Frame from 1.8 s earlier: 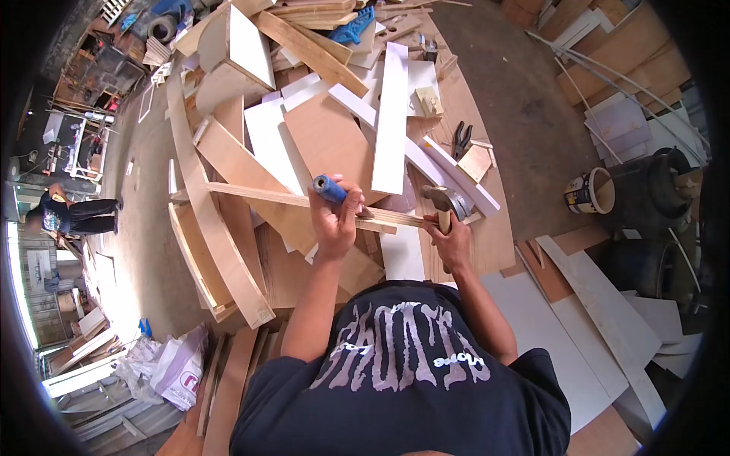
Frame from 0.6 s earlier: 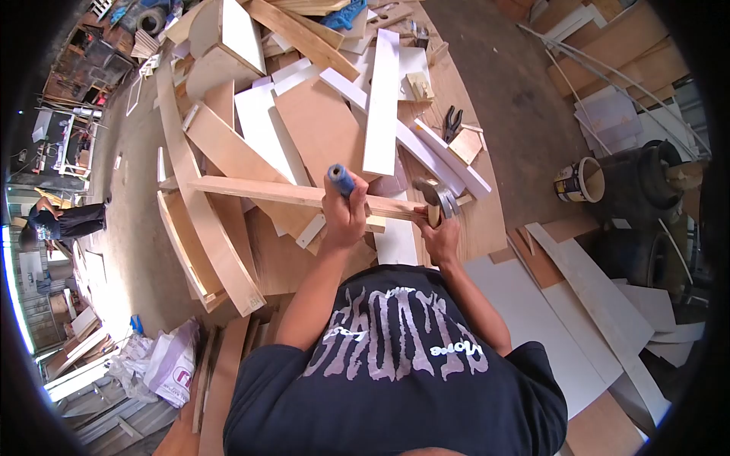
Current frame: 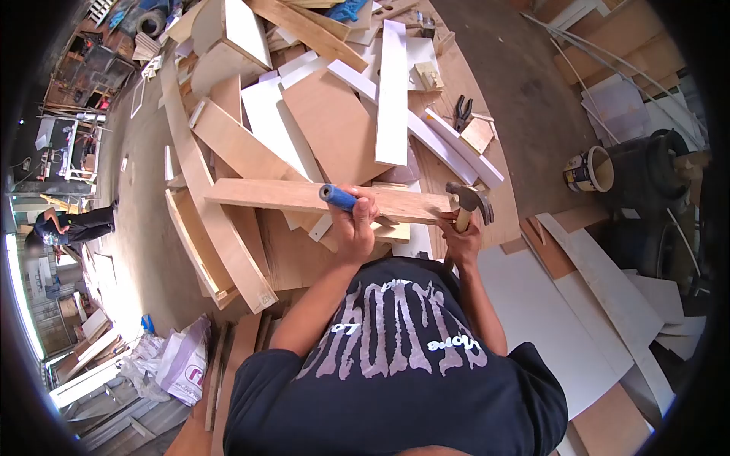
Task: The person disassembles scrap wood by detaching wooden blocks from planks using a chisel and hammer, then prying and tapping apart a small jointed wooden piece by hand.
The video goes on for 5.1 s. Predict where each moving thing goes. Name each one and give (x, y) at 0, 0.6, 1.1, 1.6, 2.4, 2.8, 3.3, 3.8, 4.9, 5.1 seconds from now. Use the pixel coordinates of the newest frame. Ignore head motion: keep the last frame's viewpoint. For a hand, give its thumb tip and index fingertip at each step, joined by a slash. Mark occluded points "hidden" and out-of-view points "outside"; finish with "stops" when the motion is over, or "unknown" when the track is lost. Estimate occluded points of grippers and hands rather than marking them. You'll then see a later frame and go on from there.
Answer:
claw hammer with wooden handle: (464, 214) (458, 206) (431, 208) (448, 213) (457, 174) (456, 143) (458, 130) (452, 114) (464, 101) (471, 88)
blue-handled chisel: (351, 205) (374, 206) (366, 217) (368, 195) (404, 168) (405, 151) (410, 160) (410, 160) (410, 165) (409, 166)
left hand: (362, 200)/(356, 192) (385, 202)/(382, 203) (381, 212)/(378, 212) (384, 184)/(386, 186) (418, 162)/(415, 163) (420, 148)/(415, 153) (424, 155)/(416, 162) stops
right hand: (439, 222)/(451, 214) (445, 208)/(449, 212) (422, 214)/(426, 212) (436, 220)/(439, 219) (448, 175)/(448, 182) (449, 144)/(449, 150) (452, 127)/(454, 140) (445, 120)/(458, 129) (454, 102)/(455, 114) (465, 87)/(466, 101)

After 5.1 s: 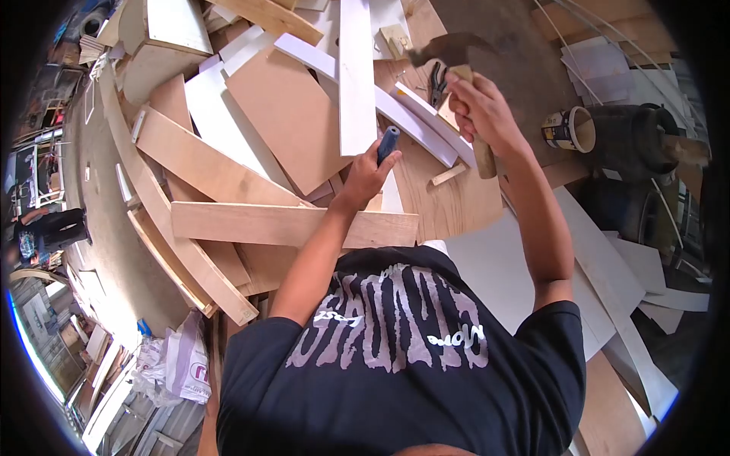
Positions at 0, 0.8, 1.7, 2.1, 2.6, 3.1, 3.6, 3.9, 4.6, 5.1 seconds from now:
claw hammer with wooden handle: (461, 78) (459, 54) (427, 120) (425, 122) (416, 130) (450, 85) (422, 130) (439, 106) (434, 178) (410, 178)
blue-handled chisel: (380, 160) (374, 156) (375, 159) (375, 161) (375, 165) (372, 160) (371, 165) (370, 161) (326, 167) (299, 225)
left hand: (395, 153)/(388, 153) (392, 149)/(383, 152) (390, 155)/(380, 159) (393, 157)/(382, 160) (393, 159)/(381, 162) (389, 154)/(381, 160) (388, 156)/(377, 163) (386, 155)/(376, 164) (342, 158)/(337, 159) (305, 216)/(304, 215)
right hand: (453, 76)/(452, 94) (448, 48)/(442, 73) (412, 119)/(421, 131) (412, 119)/(421, 127) (402, 124)/(412, 143) (441, 80)/(433, 102) (406, 125)/(421, 144) (429, 99)/(423, 119) (431, 171)/(425, 186) (408, 182)/(409, 168)

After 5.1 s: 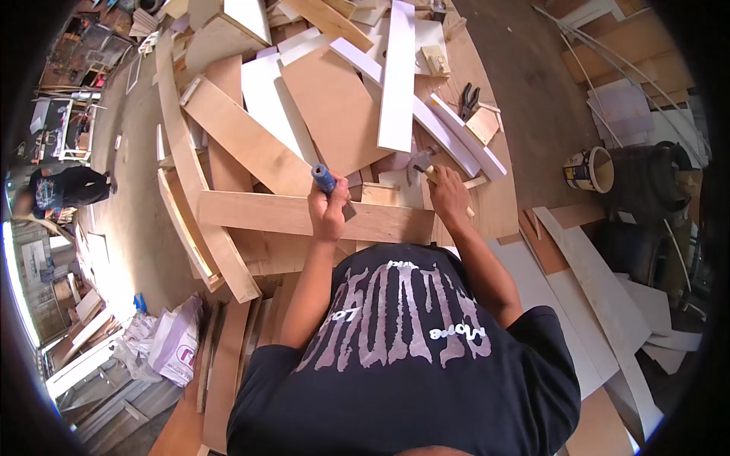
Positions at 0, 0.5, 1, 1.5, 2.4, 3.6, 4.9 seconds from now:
blue-handled chisel: (332, 190) (353, 196) (354, 186) (371, 167) (364, 164) (364, 164) hidden
long plywood plank with pale crosspiece: (306, 217) (306, 217) (306, 217) (305, 215) (300, 213) (250, 153) (311, 113)
left hand: (339, 180)/(338, 182) (361, 184)/(362, 186) (348, 178)/(352, 171) (334, 224)/(330, 213) (277, 224)/(277, 221) (255, 279)/(252, 219) (315, 189)/(333, 188)
right hand: (433, 181)/(436, 169) (417, 191)/(420, 171) (370, 218)/(380, 196) (385, 191)/(397, 178) (372, 240)/(372, 202) (304, 277)/(290, 225) (387, 148)/(393, 153)

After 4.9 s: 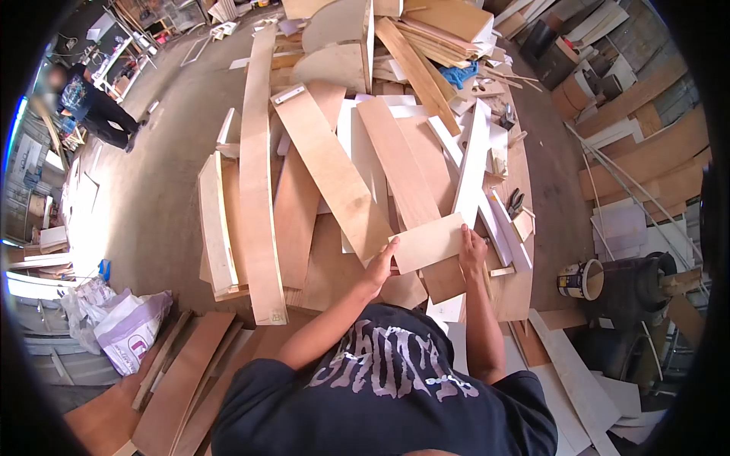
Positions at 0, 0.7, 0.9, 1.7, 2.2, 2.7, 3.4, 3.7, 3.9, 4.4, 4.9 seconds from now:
long plywood plank with pale crosspiece: (401, 171) (407, 173) (415, 183) stops
wide plank with white cleats: (338, 177) (338, 177) (338, 177) (341, 192) (346, 194) (406, 188) (413, 181) (371, 188) (336, 173) (299, 155) (282, 177)
left hand: (394, 238)/(400, 243) (350, 255)/(352, 256) (347, 268)/(347, 264) (349, 287)/(353, 281) (356, 280)/(353, 261) (402, 289)/(411, 275) (417, 282)/(411, 256) (397, 291)/(390, 273) (364, 284)/(357, 259) (327, 275)/(321, 260) (364, 266)/(360, 251)
right hand: (460, 224)/(458, 229) (452, 227)/(465, 219) (414, 285)/(414, 273) (371, 301)/(394, 262) (377, 308)/(396, 266) (431, 324)/(456, 287) (428, 306)/(451, 269) (421, 323)/(436, 285) (388, 305)/(404, 263) (323, 255)/(338, 217) (385, 267)/(393, 246)

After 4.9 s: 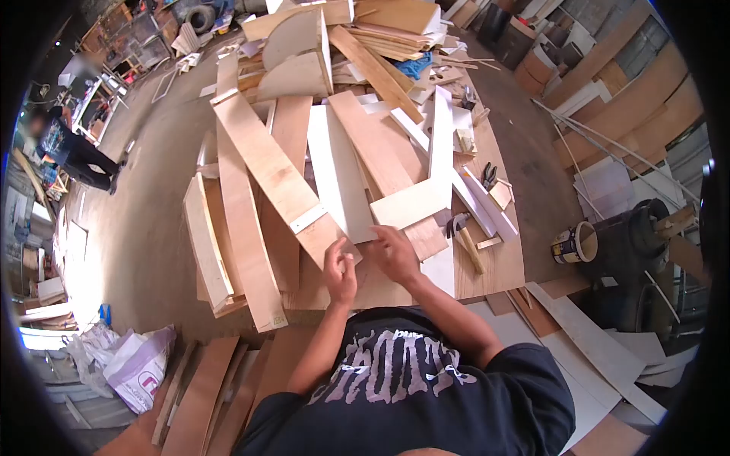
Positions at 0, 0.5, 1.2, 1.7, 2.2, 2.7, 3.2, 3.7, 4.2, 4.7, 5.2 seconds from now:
long plywood plank with pale crosspiece: (383, 169) (388, 163) (298, 171) (275, 176) (284, 183) stops
small jointed wood piece with white strip: (498, 198) (498, 198) (498, 198) (498, 198) (498, 198) (499, 197) (481, 203) (484, 199) (462, 218) (425, 230) (441, 223)
left hand: (350, 254)/(344, 240) (382, 214)/(366, 214) (309, 240)/(296, 234) (281, 239)/(263, 233) (399, 242)/(400, 228) (492, 233)/(489, 224) (503, 219)/(492, 205) (499, 232)/(490, 216) (459, 221)/(442, 201) (426, 219)/(417, 206) (450, 210)/(440, 194)
right hand: (370, 252)/(374, 230) (422, 197)/(438, 188) (353, 207)/(368, 191) (316, 214)/(330, 197) (417, 240)/(422, 228) (512, 227)/(516, 219) (503, 192)/(511, 192) (512, 190)/(507, 192) (481, 213)/(479, 203) (439, 228)/(438, 215) (462, 218)/(460, 205)

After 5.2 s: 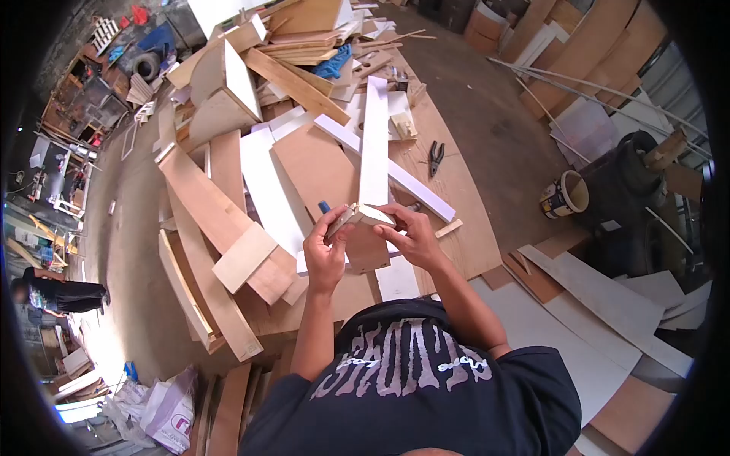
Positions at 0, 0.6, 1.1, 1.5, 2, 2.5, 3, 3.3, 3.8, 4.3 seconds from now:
small jointed wood piece with white strip: (364, 234) (425, 212) (463, 201) (462, 193) (475, 200) (534, 184) (510, 172) (484, 182) (453, 177) (444, 161)
left hand: (352, 225)/(344, 209) (424, 192)/(413, 180) (465, 196)/(440, 194) (494, 195)/(448, 188) (498, 202)/(461, 190) (545, 208)/(515, 184) (525, 172)/(510, 165) (494, 174)/(478, 169) (459, 186)/(450, 192) (451, 162)/(442, 171)
right hand: (373, 229)/(375, 212) (442, 207)/(436, 191) (482, 201)/(482, 194) (473, 202)/(478, 193) (502, 202)/(488, 186) (555, 166)/(541, 151) (533, 159)/(519, 143) (498, 166)/(486, 154) (456, 172)/(443, 169) (447, 155)/(434, 156)

